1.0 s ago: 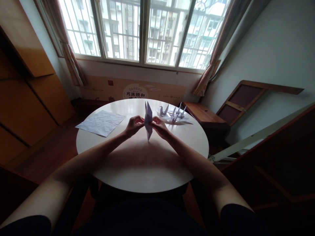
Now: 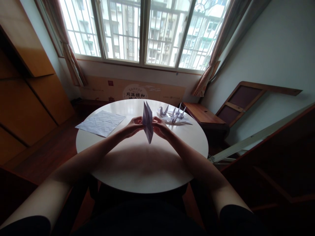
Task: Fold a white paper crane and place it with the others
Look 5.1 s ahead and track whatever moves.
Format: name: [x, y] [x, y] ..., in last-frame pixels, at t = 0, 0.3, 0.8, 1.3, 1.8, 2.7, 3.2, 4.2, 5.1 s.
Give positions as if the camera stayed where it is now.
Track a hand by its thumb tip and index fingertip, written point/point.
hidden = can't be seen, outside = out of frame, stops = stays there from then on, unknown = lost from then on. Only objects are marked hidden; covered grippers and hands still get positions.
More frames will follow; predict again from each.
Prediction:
left hand: [147, 127]/[146, 122] [148, 125]/[145, 124] [149, 124]/[149, 124] [150, 127]/[148, 125] [149, 123]/[146, 125] [151, 130]/[148, 128] [148, 123]/[149, 126] [149, 126]/[148, 127] [147, 121]/[145, 129]
right hand: [151, 124]/[153, 122] [152, 123]/[155, 120] [148, 124]/[152, 118] [148, 124]/[153, 122] [149, 122]/[154, 121] [147, 122]/[150, 127] [148, 121]/[152, 123] [146, 122]/[147, 125] [143, 125]/[146, 127]

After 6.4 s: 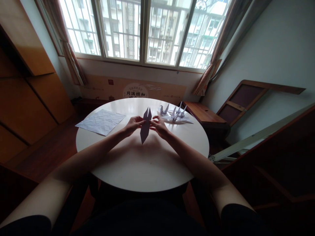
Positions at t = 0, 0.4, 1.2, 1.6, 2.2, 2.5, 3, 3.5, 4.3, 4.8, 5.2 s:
partly folded white paper crane: [146, 125] [147, 126] [146, 129] [146, 132] [145, 128] [146, 125] [146, 124] [148, 125] [148, 124] [147, 126] [147, 127]
left hand: [147, 121]/[145, 122] [148, 125]/[148, 123] [147, 129]/[149, 126] [147, 130]/[150, 128] [146, 126]/[148, 124] [146, 123]/[147, 120] [145, 122]/[146, 120] [146, 125]/[147, 122] [148, 123]/[148, 123] [148, 123]/[147, 121] [147, 123]/[144, 112]
right hand: [149, 121]/[153, 120] [149, 122]/[150, 121] [150, 119]/[147, 121] [150, 121]/[146, 121] [157, 115]/[155, 112] [149, 122]/[148, 116] [151, 123]/[149, 122] [151, 122]/[149, 122] [148, 122]/[150, 125] [147, 124]/[151, 122] [147, 125]/[149, 115]

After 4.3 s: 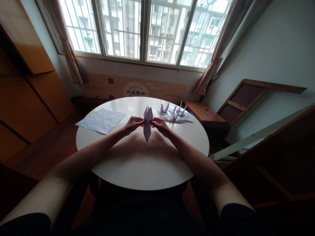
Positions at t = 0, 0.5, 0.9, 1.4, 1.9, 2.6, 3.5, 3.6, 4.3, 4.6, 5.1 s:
partly folded white paper crane: [148, 123] [147, 124] [147, 126] [146, 127] [146, 127] [149, 125] [144, 125] [146, 123] [148, 115] stops
left hand: [148, 122]/[148, 122] [148, 122]/[147, 120] [147, 122]/[144, 111] [147, 121]/[147, 119] [148, 122]/[146, 121] [151, 125]/[150, 120] [144, 119]/[143, 117] [144, 119]/[144, 119] [148, 121]/[146, 122] [149, 122]/[144, 111] [149, 124]/[147, 115]
right hand: [148, 121]/[150, 123] [148, 122]/[151, 121] [147, 124]/[149, 114] [147, 125]/[146, 117] [147, 124]/[148, 122] [148, 120]/[151, 120] [147, 124]/[146, 121] [148, 124]/[147, 121] [149, 120]/[149, 122] [148, 120]/[149, 123] [148, 122]/[150, 112]

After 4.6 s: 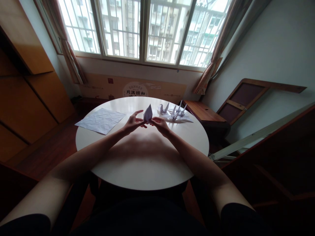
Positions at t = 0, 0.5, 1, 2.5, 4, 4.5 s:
partly folded white paper crane: [148, 115] [148, 117] [147, 121] [143, 126] [147, 118] [147, 119]
left hand: [148, 122]/[143, 111] [149, 124]/[146, 115] [148, 123]/[145, 125] [144, 117]/[144, 121] [147, 123]/[147, 123] [148, 125]/[147, 124]
right hand: [148, 120]/[149, 123] [147, 122]/[150, 112] [147, 122]/[148, 128] [143, 130]/[147, 135] [147, 121]/[152, 121] [147, 122]/[149, 122]

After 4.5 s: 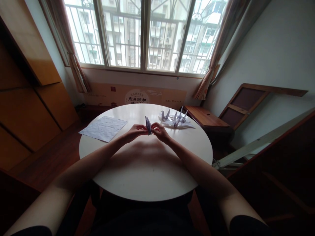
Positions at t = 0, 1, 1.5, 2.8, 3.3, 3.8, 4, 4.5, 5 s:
partly folded white paper crane: [148, 126] [148, 125] [147, 124] [145, 132] [147, 135] [146, 136] [146, 135] [146, 133] [150, 128]
left hand: [149, 132]/[149, 131] [150, 130]/[149, 131] [149, 128]/[147, 130] [148, 128]/[145, 130] [150, 132]/[147, 133] [149, 129]/[146, 134] [148, 128]/[145, 133] [148, 127]/[147, 130] [150, 130]/[148, 119]
right hand: [149, 129]/[151, 129] [146, 133]/[150, 129] [147, 130]/[150, 129] [146, 134]/[149, 138] [145, 142]/[149, 143] [144, 140]/[149, 145] [144, 140]/[149, 145] [145, 141]/[145, 144] [147, 134]/[148, 141]

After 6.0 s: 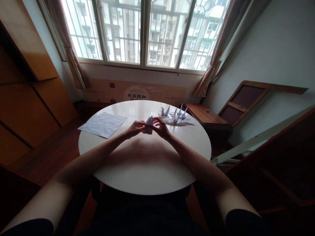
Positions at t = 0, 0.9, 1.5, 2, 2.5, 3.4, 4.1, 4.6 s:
left hand: [150, 129]/[149, 129] [149, 130]/[150, 121] [147, 123]/[150, 121] [149, 127]/[149, 121] [149, 128]/[150, 118] [149, 126]/[148, 128] [150, 127]/[149, 123] [148, 121]/[150, 125]
right hand: [148, 125]/[150, 122] [148, 127]/[148, 126] [150, 126]/[149, 126] [149, 125]/[150, 124] [148, 127]/[152, 120] [148, 126]/[150, 131] [148, 125]/[151, 132] [149, 124]/[152, 134]

